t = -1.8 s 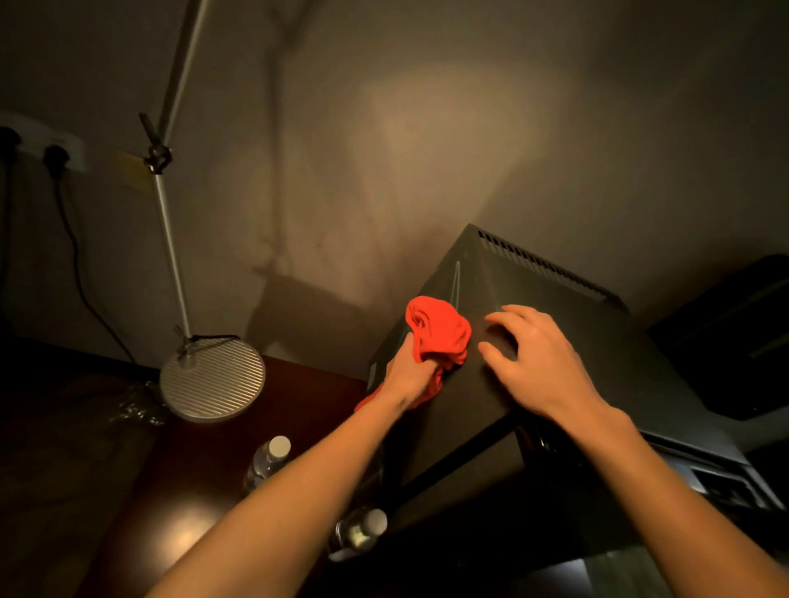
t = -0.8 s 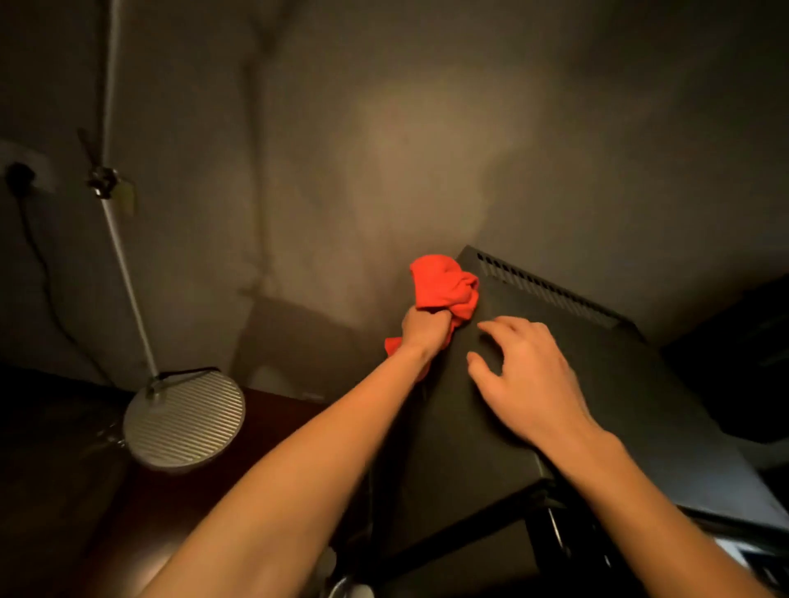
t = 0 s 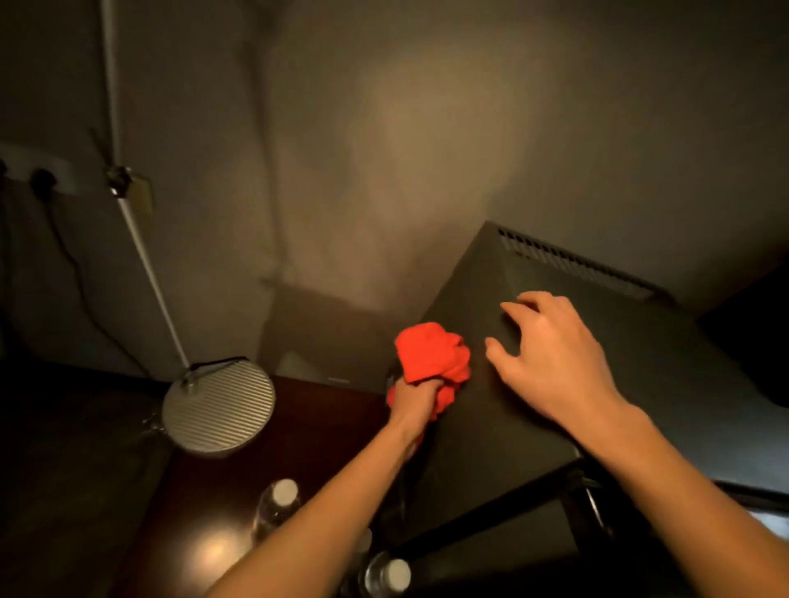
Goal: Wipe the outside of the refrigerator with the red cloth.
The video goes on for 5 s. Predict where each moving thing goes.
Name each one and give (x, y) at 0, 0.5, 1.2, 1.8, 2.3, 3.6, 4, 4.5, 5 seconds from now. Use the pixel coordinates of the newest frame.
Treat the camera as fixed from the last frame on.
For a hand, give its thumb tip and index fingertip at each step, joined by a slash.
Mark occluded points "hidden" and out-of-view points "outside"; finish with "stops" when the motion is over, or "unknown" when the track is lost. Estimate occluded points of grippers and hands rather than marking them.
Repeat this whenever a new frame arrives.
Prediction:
red cloth: (433, 358) (435, 337) (411, 418) (414, 416) (400, 386) (397, 415) (406, 429) (448, 305) (404, 408)
left hand: (454, 379)/(448, 386) (456, 359)/(447, 344) (429, 438)/(433, 456) (441, 438)/(426, 423) (414, 394)/(415, 403) (423, 430)/(424, 436) (434, 450)/(430, 443) (466, 323)/(458, 325) (424, 431)/(425, 443)
right hand: (488, 340)/(505, 306) (466, 372)/(469, 338) (438, 419)/(444, 386) (419, 435)/(429, 394) (411, 404)/(423, 382) (428, 459)/(433, 423) (439, 478)/(442, 444) (465, 475)/(440, 433) (455, 456)/(432, 430)

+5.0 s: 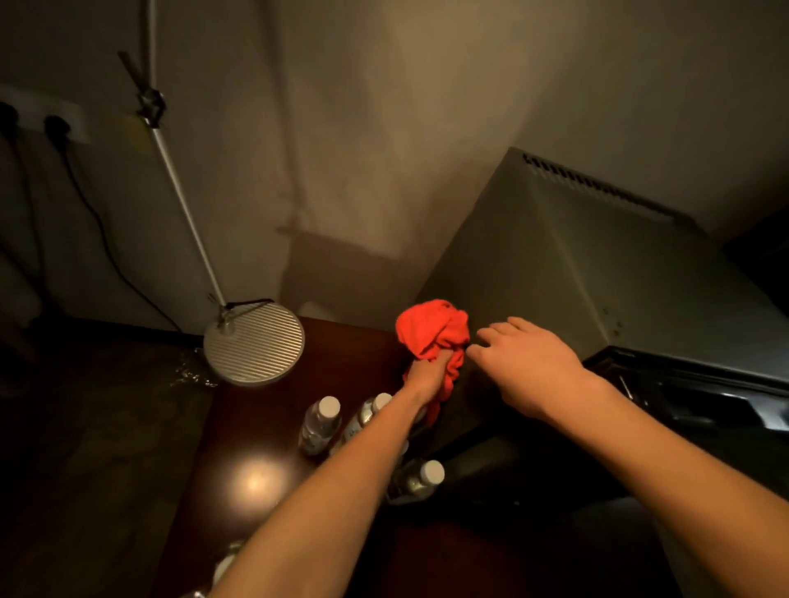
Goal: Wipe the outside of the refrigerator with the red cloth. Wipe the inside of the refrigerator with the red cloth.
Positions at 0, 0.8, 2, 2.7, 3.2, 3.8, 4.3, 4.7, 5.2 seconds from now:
red cloth: (434, 333) (409, 367) (467, 348) (477, 437) (479, 519) (477, 540) (497, 595) outside (543, 576)
left hand: (453, 354)/(455, 362) (436, 368)/(440, 385) (464, 397)/(456, 373) (473, 462)/(488, 411) (487, 542)/(480, 472) (487, 553)/(484, 504) (519, 578)/(511, 541) outside/(534, 550) (558, 564)/(558, 529)
right hand: (489, 364)/(465, 344) (463, 396)/(455, 370) (500, 415)/(514, 355) (499, 487)/(496, 444) (507, 561)/(498, 510) (498, 565)/(498, 527) (521, 597)/(524, 557) (619, 498)/(706, 449) (601, 465)/(675, 413)

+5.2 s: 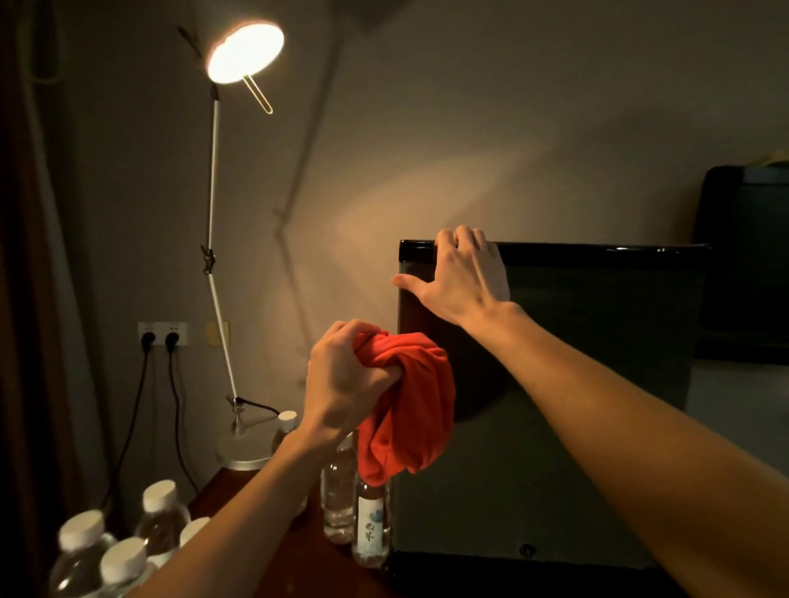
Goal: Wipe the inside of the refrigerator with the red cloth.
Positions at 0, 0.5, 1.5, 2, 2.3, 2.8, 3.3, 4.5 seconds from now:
red cloth: (411, 404) (376, 417) outside outside outside outside outside outside
black mini refrigerator door: (542, 407) (547, 434) outside outside outside outside outside (607, 474)
left hand: (399, 364)/(389, 334) (367, 366)/(361, 336) outside outside outside outside outside (698, 550)/(687, 505)
right hand: (394, 275)/(440, 246) (408, 279)/(466, 245) outside outside outside outside outside outside/(770, 553)

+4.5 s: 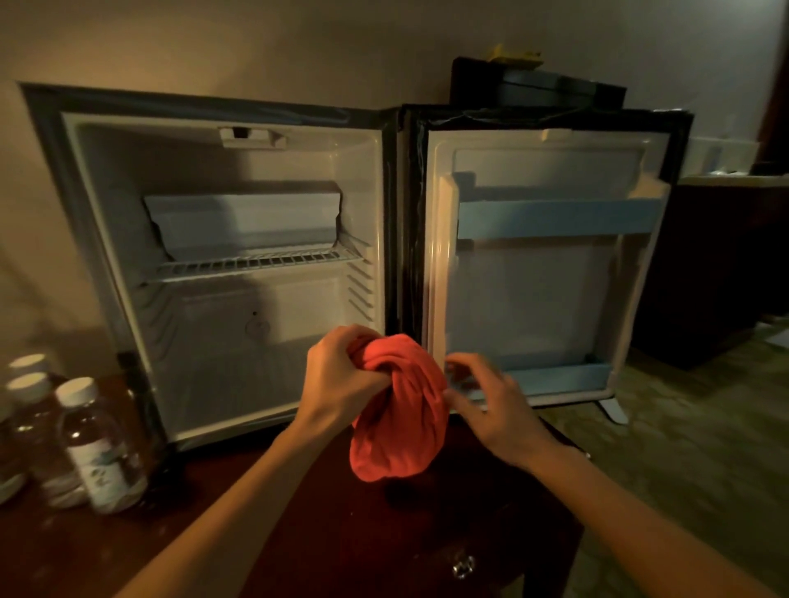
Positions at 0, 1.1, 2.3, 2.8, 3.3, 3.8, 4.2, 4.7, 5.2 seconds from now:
red cloth: (401, 408) (335, 410) (184, 380) (222, 452) (225, 452) (271, 433) (214, 441) (196, 352) (198, 319)
left hand: (386, 375)/(388, 343) (309, 385)/(285, 388) (34, 363)/(43, 345) (30, 385)/(43, 381) (53, 385)/(65, 387) (91, 387)/(100, 388) (82, 382)/(87, 381) (84, 345)/(86, 342) (100, 286)/(97, 279)
right hand: (439, 391)/(443, 360) (352, 392)/(362, 375) (133, 288)/(110, 249) (148, 403)/(138, 388) (155, 398)/(131, 386) (175, 466)/(167, 467) (156, 382)/(133, 373) (75, 237)/(67, 203) (101, 180)/(81, 147)

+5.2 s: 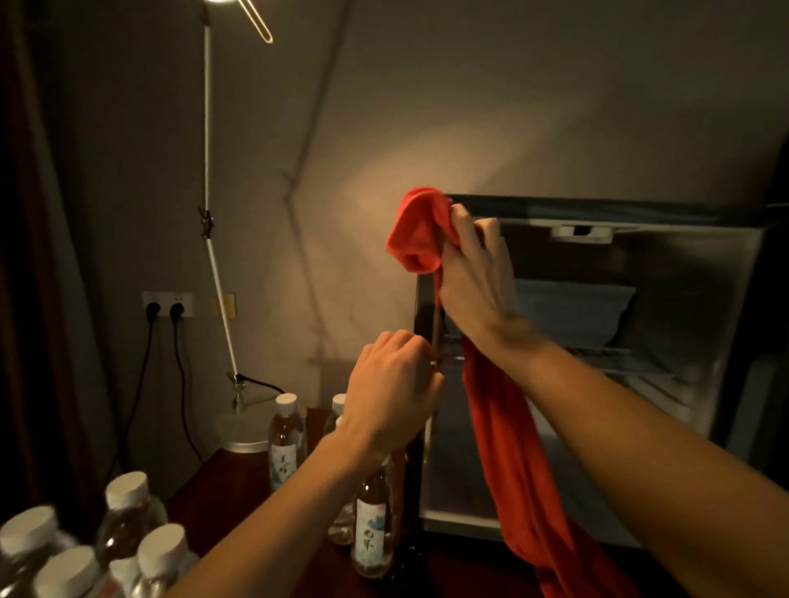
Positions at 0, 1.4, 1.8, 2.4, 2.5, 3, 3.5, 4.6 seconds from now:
red cloth: (499, 413) (548, 398) (659, 423) (658, 417) (657, 415) (654, 451) (682, 477) (699, 464)
left hand: (442, 367)/(436, 357) (542, 372)/(528, 369) (594, 385)/(578, 383) (585, 400)/(571, 401) (581, 402)/(568, 404) (600, 462)/(586, 456) (739, 436)/(707, 338) (691, 374)/(704, 360)
right hand: (449, 268)/(442, 240) (568, 263)/(560, 233) (701, 263)/(721, 257) (729, 245)/(731, 225) (728, 238)/(726, 222) (697, 303)/(701, 291) (733, 314)/(738, 280) (686, 291)/(771, 251)

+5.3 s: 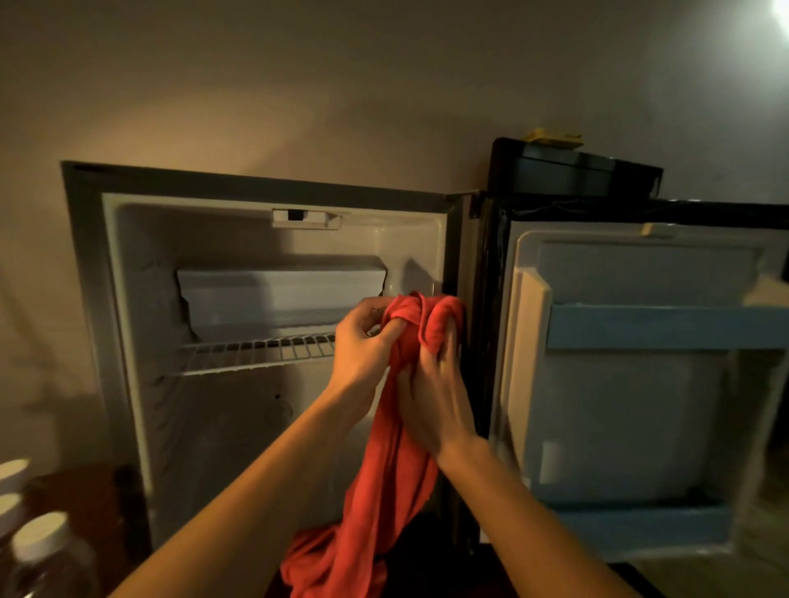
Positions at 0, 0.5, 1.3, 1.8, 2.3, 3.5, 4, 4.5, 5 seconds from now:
red cloth: (394, 444) (389, 441) (374, 537) (358, 554) (319, 581) outside (306, 579) (366, 574) (412, 586)
left hand: (407, 320)/(411, 307) (381, 338)/(386, 331) (369, 469)/(368, 464) (354, 513)/(362, 498) (303, 539)/(299, 545) outside outside (298, 570)/(295, 581) (375, 552)/(370, 544)
right hand: (410, 356)/(426, 312) (417, 307)/(430, 276) (400, 517)/(415, 502) (398, 529)/(406, 508) (318, 553)/(321, 520) outside/(224, 584) (341, 578)/(349, 563) (410, 537)/(403, 535) (459, 544)/(452, 541)

